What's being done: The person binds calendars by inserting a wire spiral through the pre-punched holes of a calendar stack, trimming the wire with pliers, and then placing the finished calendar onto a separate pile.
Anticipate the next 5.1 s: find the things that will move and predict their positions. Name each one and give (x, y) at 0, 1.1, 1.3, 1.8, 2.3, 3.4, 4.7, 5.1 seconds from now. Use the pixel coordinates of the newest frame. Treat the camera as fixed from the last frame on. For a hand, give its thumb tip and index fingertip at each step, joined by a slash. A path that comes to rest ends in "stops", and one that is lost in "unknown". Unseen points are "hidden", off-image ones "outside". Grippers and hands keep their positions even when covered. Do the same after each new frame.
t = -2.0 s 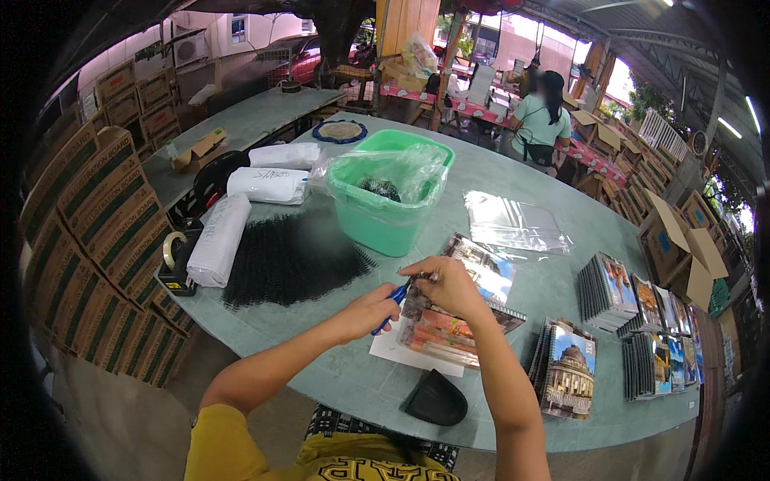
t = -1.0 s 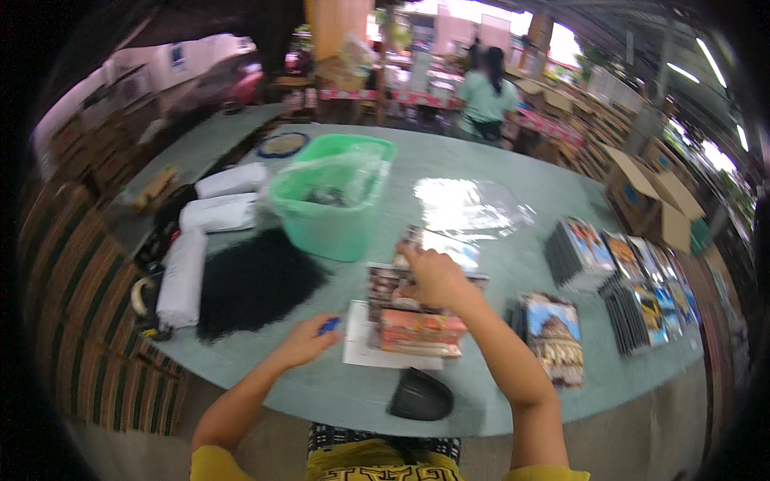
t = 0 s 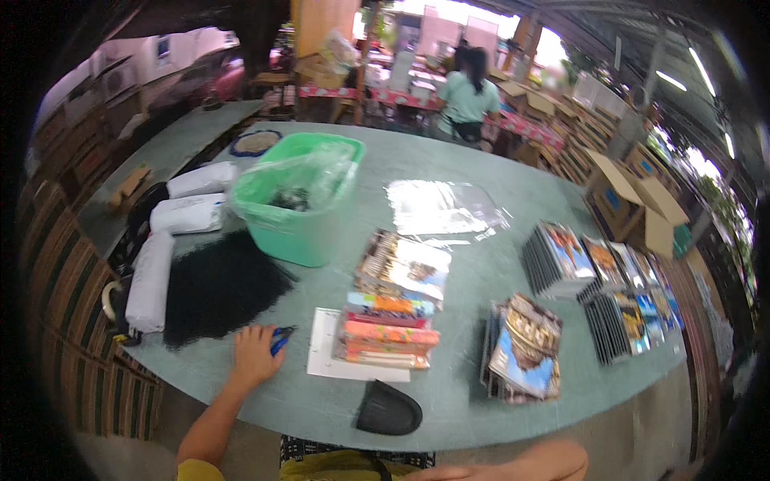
stack of unbound calendars: (405, 267) (415, 266) (409, 273) (367, 240) (383, 297) (383, 311) (403, 294) (403, 294)
left hand: (281, 349)/(272, 327) (283, 358)/(273, 335) (289, 352)/(278, 328) (312, 259)/(318, 235) (347, 309)/(344, 282) (155, 312)/(144, 308) (178, 257)/(184, 243) (295, 305)/(290, 298)
right hand: outside (402, 301)/(387, 285) (419, 267)/(410, 243) (434, 295)/(442, 260) (435, 324)/(440, 311) (446, 291)/(431, 301) (357, 340)/(346, 318) (357, 318)/(349, 305)

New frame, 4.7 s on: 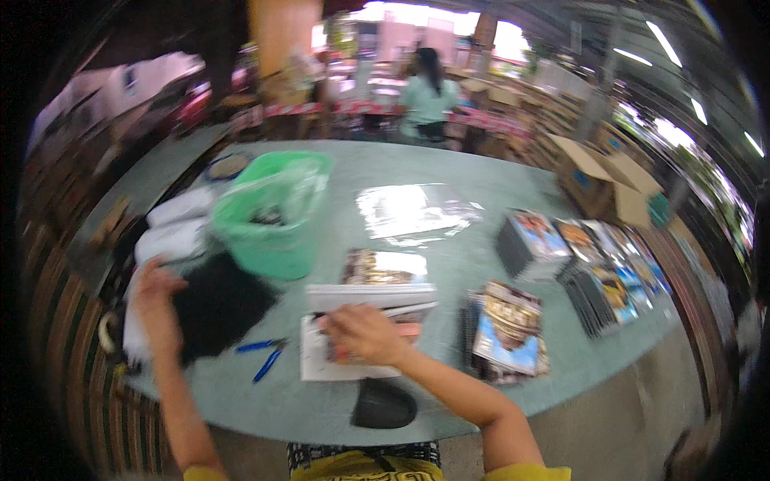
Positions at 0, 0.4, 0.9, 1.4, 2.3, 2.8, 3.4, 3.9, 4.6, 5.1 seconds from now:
black rubber pad: (384, 405) (384, 405) (384, 405) (384, 405) (384, 405) (384, 405) (384, 405) (376, 416) (298, 300) (296, 301)
calendar with domed building cover: (385, 320) (380, 308) (385, 306) (383, 310) (379, 309) (383, 309) (382, 308) (380, 308) (369, 311) (369, 313)
black wire spiral: hidden (271, 308) (303, 321) (312, 309) (293, 302) (296, 304) (292, 304) (286, 311) hidden hidden
left hand: (168, 276)/(173, 262) (283, 312)/(278, 306) (315, 313)/(310, 312) (309, 304)/(309, 317) (288, 307)/(286, 303) (289, 301)/(286, 294) (374, 395)/(369, 375) (377, 411)/(380, 386) (294, 306)/(289, 287) (288, 296)/(273, 282)
right hand: (346, 340)/(333, 319) (343, 319)/(334, 307) (319, 313)/(335, 301) (329, 313)/(323, 299) (314, 298)/(320, 286) (318, 300)/(321, 293) (319, 303)/(325, 295) (327, 305)/(328, 297) (400, 306)/(403, 302) (400, 304)/(404, 303)

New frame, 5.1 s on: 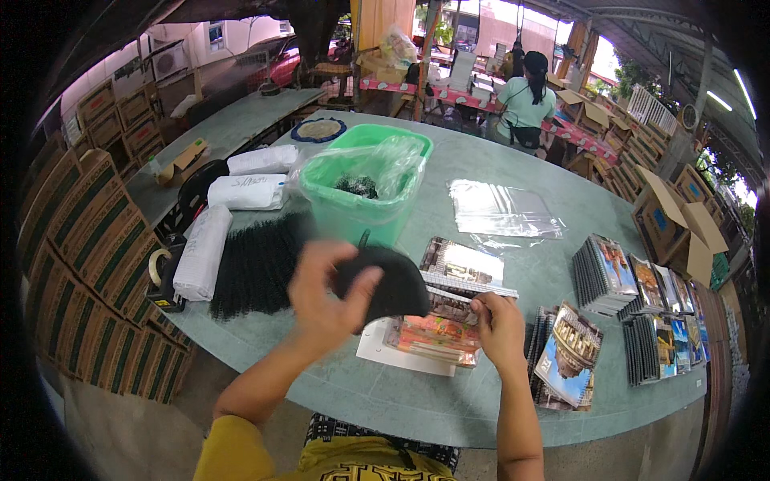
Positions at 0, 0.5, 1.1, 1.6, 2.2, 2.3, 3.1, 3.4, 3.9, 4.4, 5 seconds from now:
blue-handled pliers: (313, 315) (313, 315) (313, 315) (313, 315) (313, 315) (331, 322) (387, 306) (369, 316) (321, 329) stops
black rubber pad: (383, 283) (399, 328) (390, 377) (390, 377) (390, 377) (390, 377) (390, 377) (390, 377) (410, 374) (411, 343) (445, 325)
calendar with domed building cover: (443, 307) (437, 305) (445, 309) (447, 304) (446, 306) (446, 307) (451, 307) (450, 303) (434, 308) (443, 307) (463, 311)
black wire spiral: hidden (359, 272) (316, 317) (365, 283) (353, 285) (351, 290) (371, 273) (374, 274) (382, 289) (410, 291) (447, 295)
left hand: (372, 275)/(360, 257) (398, 303)/(404, 289) (388, 312)/(386, 300) (386, 296)/(384, 284) (345, 343)/(346, 315) (329, 343)/(331, 311) (378, 317)/(377, 290) (366, 329)/(357, 316) (410, 356)/(414, 333) (412, 321)/(421, 305) (433, 306)/(442, 288)
right hand: (476, 304)/(479, 304) (464, 314)/(469, 308) (412, 307)/(415, 287) (413, 302)/(418, 287) (414, 299)/(420, 285) (417, 297)/(421, 284) (415, 299)/(423, 289) (417, 293)/(426, 284) (437, 299)/(450, 285) (468, 313)/(467, 304) (477, 315)/(478, 303)

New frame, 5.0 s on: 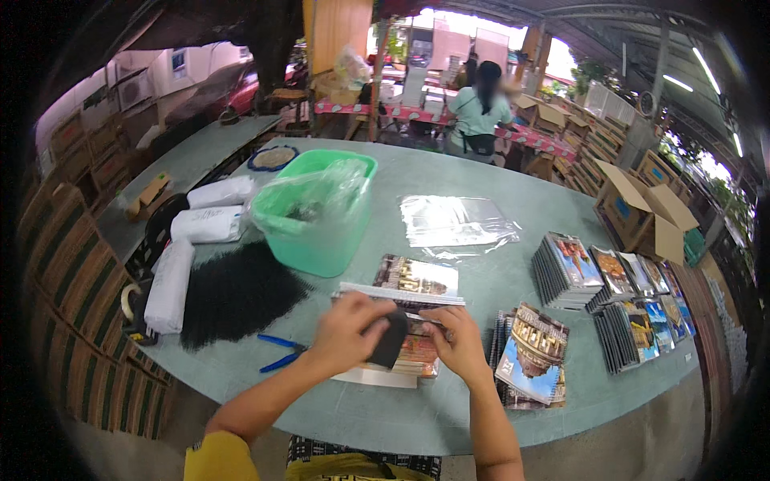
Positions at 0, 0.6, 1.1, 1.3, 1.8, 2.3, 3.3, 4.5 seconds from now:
blue-handled pliers: (286, 352) (286, 352) (286, 352) (286, 352) (286, 352) (286, 352) (280, 353) (333, 323)
black rubber pad: (385, 338) (402, 309) (437, 308) (413, 372) (395, 404) (388, 402) stops
calendar with domed building cover: (411, 323) (426, 327) (355, 314) (389, 314) (388, 320) (400, 325) (400, 322) (384, 322)
black wire spiral: (391, 309) (434, 321) (412, 307) (406, 303) (381, 309) (387, 315) (378, 319) (380, 308)
left hand: (378, 321)/(383, 303) (399, 308)/(406, 292) (427, 305)/(439, 276) (426, 333)/(430, 318) (422, 369)/(417, 355) (421, 332)/(416, 322) (269, 370)/(283, 342) (328, 339)/(328, 332)
right hand: (426, 326)/(426, 314) (434, 324)/(431, 318) (457, 323)/(442, 325) (471, 318)/(454, 315) (432, 327)/(432, 319) (439, 331)/(441, 317) (337, 326)/(340, 310) (347, 312)/(323, 304)

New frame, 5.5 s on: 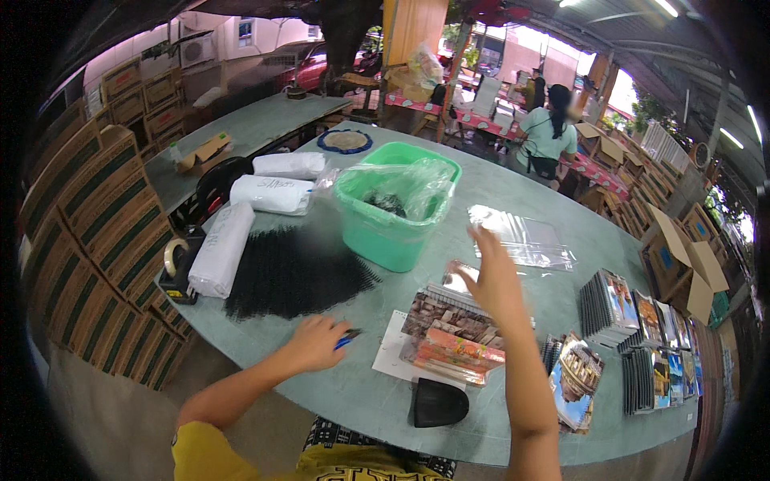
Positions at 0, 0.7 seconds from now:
blue-handled pliers: (345, 338) (322, 345)
calendar with domed building cover: (451, 320) (628, 335)
left hand: (345, 350)/(349, 326) (245, 291)/(233, 292)
right hand: (451, 271)/(473, 232) (601, 355)/(612, 346)

